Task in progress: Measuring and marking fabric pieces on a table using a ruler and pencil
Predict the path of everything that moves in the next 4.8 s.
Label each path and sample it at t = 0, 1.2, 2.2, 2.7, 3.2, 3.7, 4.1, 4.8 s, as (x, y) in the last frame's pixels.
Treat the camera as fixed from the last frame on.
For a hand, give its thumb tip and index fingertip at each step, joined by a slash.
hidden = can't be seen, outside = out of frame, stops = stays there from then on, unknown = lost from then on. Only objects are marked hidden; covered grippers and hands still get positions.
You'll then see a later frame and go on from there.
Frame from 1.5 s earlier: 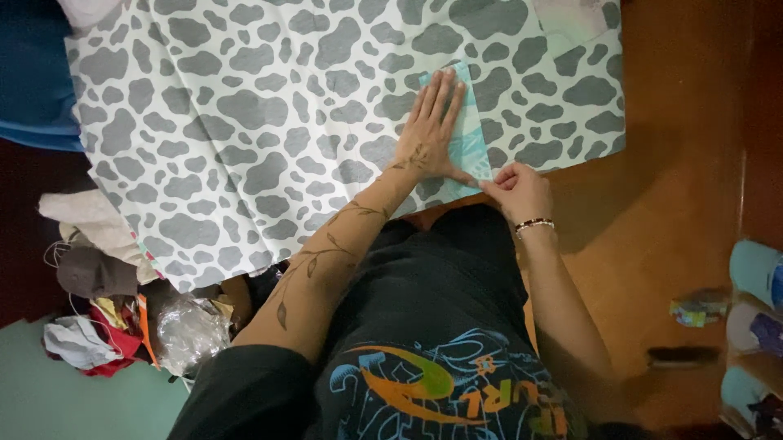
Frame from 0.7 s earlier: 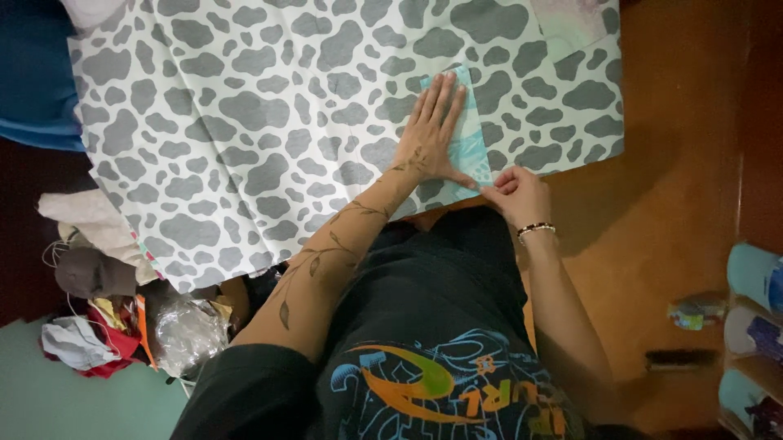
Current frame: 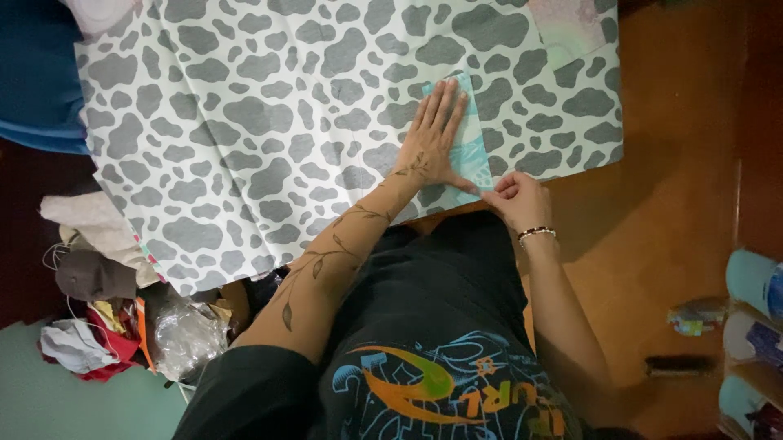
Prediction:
left hand: (479, 194)/(464, 95) (475, 197)/(465, 95) (433, 104)/(434, 76) (439, 116)/(441, 102) (456, 148)/(460, 137) (448, 159)/(451, 153) (449, 173)/(453, 168) (447, 205)/(449, 197)
right hand: (482, 195)/(497, 196) (482, 196)/(497, 189) (481, 191)/(494, 180) (480, 192)/(495, 179) (490, 189)/(504, 178) (516, 186)/(527, 178) (509, 185)/(519, 177) (506, 176)/(514, 167)

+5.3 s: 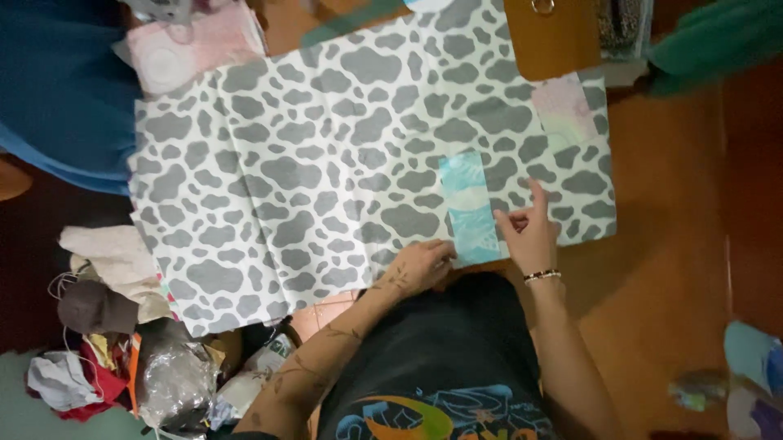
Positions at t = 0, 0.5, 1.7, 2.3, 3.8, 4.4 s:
orange pen with clear cap: hidden outside (569, 82) (503, 244) (482, 263) (532, 179)
left hand: (451, 265)/(451, 258) (477, 236)/(480, 228) (547, 266)/(544, 257) (494, 220)/(477, 202) (491, 221)/(470, 206) (526, 218)/(476, 199)
right hand: (499, 213)/(529, 185) (529, 91)/(535, 86) (529, 110)/(536, 105) (485, 253)/(489, 246) (470, 262)/(468, 263) (509, 188)/(514, 181)

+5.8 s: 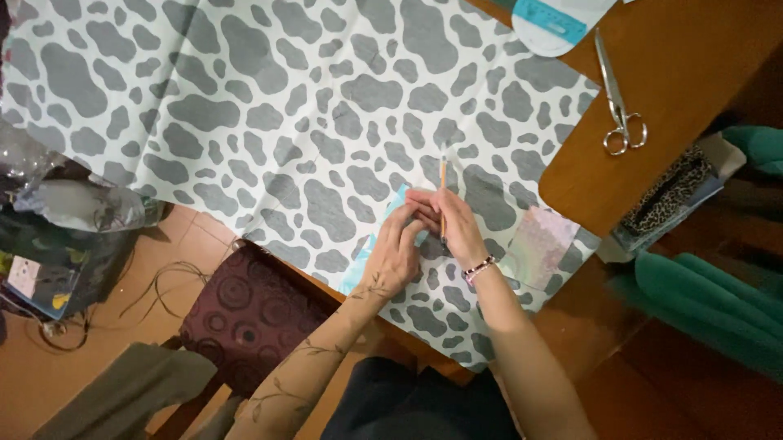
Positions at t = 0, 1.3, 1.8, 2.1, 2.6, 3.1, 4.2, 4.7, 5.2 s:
orange pen with clear cap: (443, 181) (447, 198) (450, 197) (447, 197) (450, 198) (450, 200) (493, 192) stops
left hand: (413, 242)/(425, 221) (433, 243)/(421, 204) (434, 242)/(422, 200) (434, 242)/(422, 201) (434, 243)/(422, 200) (436, 243)/(422, 201) (435, 248)/(438, 208) stops
right hand: (446, 189)/(439, 210) (410, 187)/(415, 188) (414, 187)/(416, 189) (412, 186)/(414, 188) (416, 187)/(418, 189) (417, 188)/(419, 190) (450, 205)/(455, 204) stops

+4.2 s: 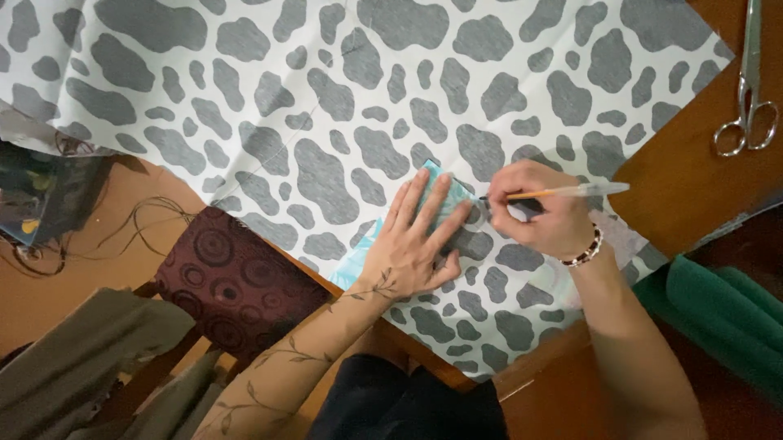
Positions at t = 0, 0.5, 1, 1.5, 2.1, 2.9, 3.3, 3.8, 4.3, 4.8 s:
turquoise leaf-print fabric strip: (404, 226) (404, 226) (404, 226) (404, 226) (402, 226) (425, 394) (530, 281) (501, 106) (407, 115) (590, 83)
orange pen with clear cap: (553, 192) (548, 201) (551, 197) (610, 210) (474, 157) outside (770, 262) outside (614, 155) outside
left hand: (459, 252)/(473, 201) (466, 253)/(477, 200) (465, 253)/(475, 199) (387, 213)/(408, 175) (326, 319)/(334, 319) (401, 439)/(400, 425) (460, 327)/(459, 319) (433, 172)/(410, 161) (363, 195)/(355, 198) (519, 150)/(507, 142)
right hand: (489, 198)/(497, 200) (488, 197)/(490, 202) (491, 199)/(497, 200) (544, 228)/(545, 231) (445, 206)/(475, 208) outside (645, 293)/(715, 339) (600, 36)/(664, 25) (605, 210)/(651, 196) (661, 28)/outside

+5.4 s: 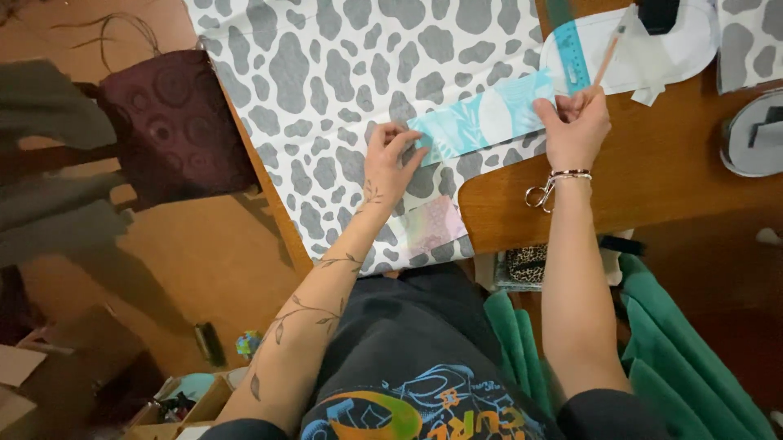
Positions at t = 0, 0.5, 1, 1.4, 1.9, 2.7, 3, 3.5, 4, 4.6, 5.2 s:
turquoise leaf-print fabric strip: (483, 117) (482, 119) (484, 121) (487, 124) (466, 159) (451, 145) (514, 89) (520, 88) (522, 88) (521, 87) (530, 83)
orange pen with clear cap: (607, 59) (607, 58) (606, 56) (609, 85) (568, 117) (540, 129) (601, 108) (611, 108) (611, 105) (628, 147) (528, 212)
left hand: (423, 145)/(419, 135) (424, 149)/(417, 135) (421, 148)/(416, 134) (437, 155)/(420, 136) (404, 160)/(407, 152) (417, 116)/(401, 106) (488, 34)/(465, 26) (496, 36)/(481, 34) (499, 34)/(481, 32) (513, 17)/(492, 15) (534, 92)/(535, 84)
right hand: (540, 101)/(574, 106) (543, 98)/(576, 104) (547, 104)/(577, 109) (550, 125)/(578, 132) (513, 159)/(540, 165) (509, 168)/(530, 172) (552, 146)/(579, 154) (560, 143)/(591, 153) (561, 144)/(591, 153) (594, 151)/(570, 160) (536, 165)/(541, 152)

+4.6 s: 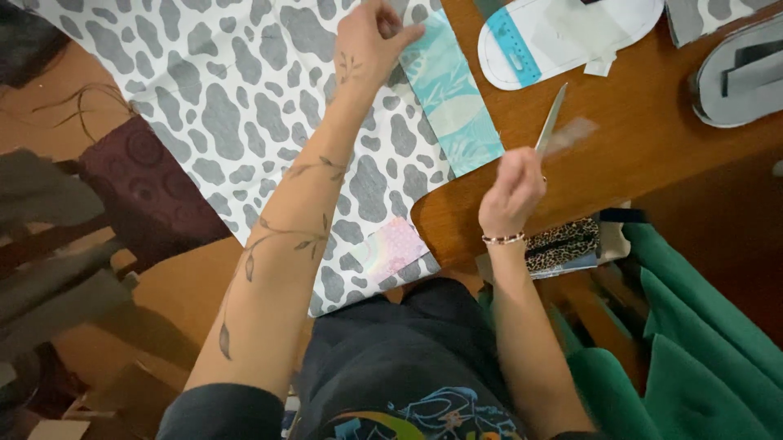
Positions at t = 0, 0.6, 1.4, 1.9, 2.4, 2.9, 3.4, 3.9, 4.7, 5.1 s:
orange pen with clear cap: (553, 147) (473, 223) (459, 219) (530, 195) (496, 207) (497, 212) (517, 99) (487, 62) (446, 10) (444, 16)
left hand: (420, 30)/(397, 32) (452, 102)/(452, 95) (477, 138)/(461, 67) (476, 163)/(461, 67) (476, 165)/(458, 72) (480, 166)/(458, 74) (472, 167)/(455, 70) (468, 166)/(454, 76) stops
right hand: (519, 156)/(502, 165) (474, 173)/(474, 161) (457, 177)/(454, 164) (481, 179)/(490, 181) (459, 179)/(458, 179) (461, 186)/(458, 181) (446, 82)/(446, 79) unknown

